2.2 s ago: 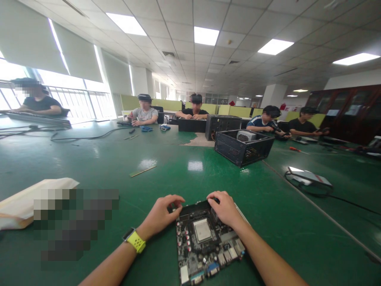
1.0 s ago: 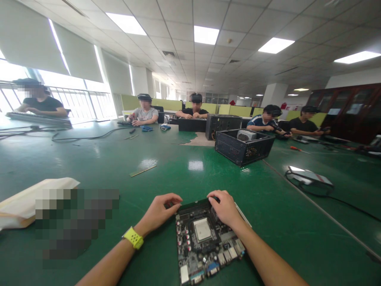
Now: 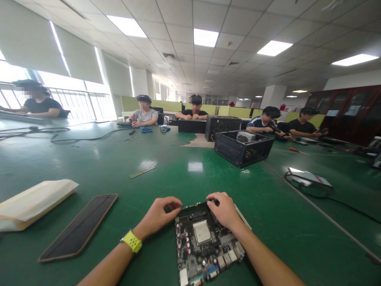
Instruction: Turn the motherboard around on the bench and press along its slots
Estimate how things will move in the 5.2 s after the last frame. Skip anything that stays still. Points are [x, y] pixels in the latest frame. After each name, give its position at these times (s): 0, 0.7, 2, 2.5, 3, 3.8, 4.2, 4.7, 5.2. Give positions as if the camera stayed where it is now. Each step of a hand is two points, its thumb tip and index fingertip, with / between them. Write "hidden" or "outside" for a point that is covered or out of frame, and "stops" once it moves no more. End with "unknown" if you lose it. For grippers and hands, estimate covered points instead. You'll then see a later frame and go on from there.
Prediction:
black motherboard: [209, 239] [210, 236] [218, 225] [207, 237] [208, 237] [207, 237] [207, 236] [207, 236] [210, 234]
left hand: [181, 208]/[183, 209] [177, 200]/[179, 201] [179, 207]/[183, 199] [179, 210]/[183, 204] [180, 209]/[182, 210] [176, 206]/[180, 208] [176, 207]/[180, 209] [177, 208]/[180, 208] [173, 197]/[175, 197]
right hand: [210, 202]/[206, 200] [188, 234]/[195, 232] [192, 253]/[186, 247] [209, 207]/[206, 203] [210, 204]/[205, 204] [210, 203]/[206, 204] [209, 203]/[206, 204] [208, 204]/[205, 204] [161, 277]/[174, 256]

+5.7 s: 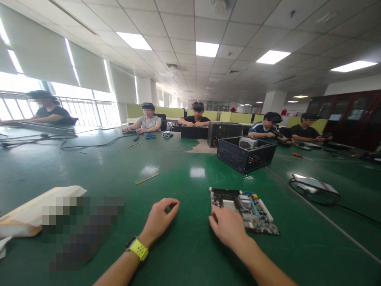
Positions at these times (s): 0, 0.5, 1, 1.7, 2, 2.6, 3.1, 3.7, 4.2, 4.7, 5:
black motherboard: [240, 210] [241, 210] [215, 241] [215, 244] [216, 244] [215, 244] [215, 244] [215, 244] [215, 244] [220, 240] [219, 245]
left hand: [178, 205]/[180, 206] [181, 207]/[182, 209] [184, 216]/[185, 215] [185, 216]/[187, 219] [185, 217]/[187, 218] [181, 213]/[185, 214] [182, 212]/[185, 214] [185, 213]/[186, 216] [183, 212]/[185, 215] [184, 217]/[185, 218] [184, 219]/[185, 219]
right hand: [213, 217]/[215, 219] [215, 228]/[217, 229] [218, 206]/[215, 197] [216, 209]/[213, 210] [215, 209]/[212, 209] [216, 209]/[213, 210] [216, 209]/[213, 210] [216, 208]/[213, 209] [215, 208]/[213, 205] outside/[179, 279] [191, 236]/[197, 240]

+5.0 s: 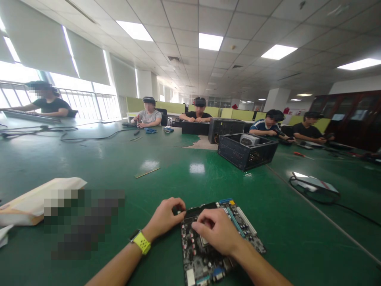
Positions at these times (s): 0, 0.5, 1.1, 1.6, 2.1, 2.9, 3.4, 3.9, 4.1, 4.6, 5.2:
black motherboard: [218, 239] [219, 235] [241, 186] [231, 208] [217, 228] [216, 228] [217, 228] [217, 228] [217, 228] [217, 229] [221, 225]
left hand: [184, 213]/[185, 214] [187, 215]/[187, 213] [183, 201]/[182, 204] [185, 206]/[186, 204] [192, 218]/[196, 204] [193, 221]/[194, 202] [193, 221]/[194, 200] [192, 221]/[194, 201] [192, 221]/[194, 201] [192, 221]/[195, 202] [185, 203]/[186, 197]
right hand: [191, 230]/[197, 234] [179, 279]/[184, 272] [229, 198]/[231, 202] [208, 233]/[211, 233] [220, 199]/[218, 201] [217, 199]/[215, 202] [217, 199]/[215, 202] [216, 199]/[214, 201] [216, 200]/[214, 202] [216, 201]/[214, 202] [181, 260]/[188, 253]

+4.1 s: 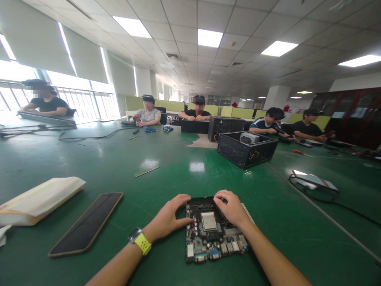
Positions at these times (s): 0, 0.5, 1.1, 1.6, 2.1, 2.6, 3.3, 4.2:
black motherboard: [216, 226] [216, 227] [221, 224] [246, 190] [217, 234] [212, 238] stops
left hand: [192, 220]/[194, 200] [192, 220]/[194, 201] [185, 202]/[186, 196] [184, 203]/[185, 199] [189, 214]/[192, 209] stops
right hand: [216, 198]/[214, 200] [216, 199]/[214, 201] [181, 259]/[188, 252] [227, 199]/[226, 202] [198, 241]/[192, 240] [216, 205]/[214, 206] [217, 205]/[214, 206] [216, 205]/[214, 202]

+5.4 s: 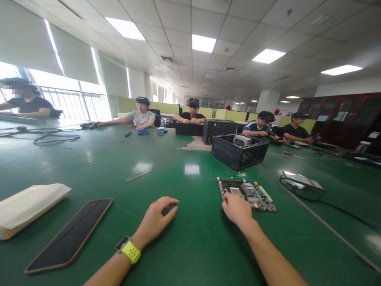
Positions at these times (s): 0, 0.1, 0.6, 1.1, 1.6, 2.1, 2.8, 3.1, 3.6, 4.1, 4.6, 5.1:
black motherboard: [245, 195] [248, 192] [213, 236] [209, 239] [209, 238] [210, 239] [213, 238] [214, 236] [243, 189] [240, 196] [209, 229] [204, 229]
left hand: [177, 208]/[180, 204] [177, 208]/[180, 205] [179, 211]/[182, 210] [181, 219]/[184, 216] [181, 218]/[187, 212] [181, 219]/[186, 214] [181, 217]/[185, 216] [180, 215]/[184, 214] [179, 214]/[183, 213] [180, 213]/[184, 212] [181, 212]/[185, 210] [183, 214]/[187, 211]
right hand: [225, 203]/[224, 204] [230, 199]/[229, 201] [192, 238]/[190, 238] [209, 206]/[206, 209] [210, 205]/[208, 208] [209, 206]/[209, 212] [193, 229]/[196, 227] [173, 285]/[181, 273] [228, 199]/[226, 200] [219, 204]/[219, 207] [182, 236]/[178, 232] [209, 205]/[208, 196]

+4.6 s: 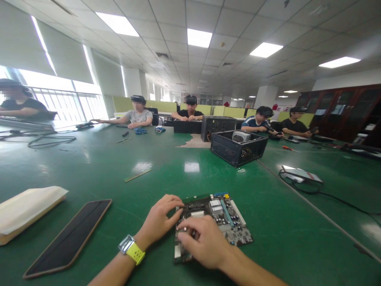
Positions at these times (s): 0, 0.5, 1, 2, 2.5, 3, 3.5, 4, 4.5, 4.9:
black motherboard: [210, 226] [205, 225] [205, 226] [205, 227] [212, 224] [242, 188] [254, 176] [252, 188] [216, 231] [213, 233]
left hand: [181, 210]/[185, 208] [183, 212]/[187, 209] [181, 212]/[184, 206] [181, 213]/[185, 205] [181, 214]/[185, 204] [175, 205]/[178, 202] [175, 206]/[178, 203] [176, 207]/[179, 204] [181, 212]/[183, 208] [185, 219]/[190, 216]
right hand: [183, 234]/[178, 230] [210, 202]/[208, 193] [210, 202]/[208, 193] [208, 200]/[205, 194] [171, 276]/[172, 259] [223, 197]/[218, 193] [247, 186]/[247, 184] [229, 188]/[231, 193] [184, 247]/[181, 243] [213, 200]/[209, 192]

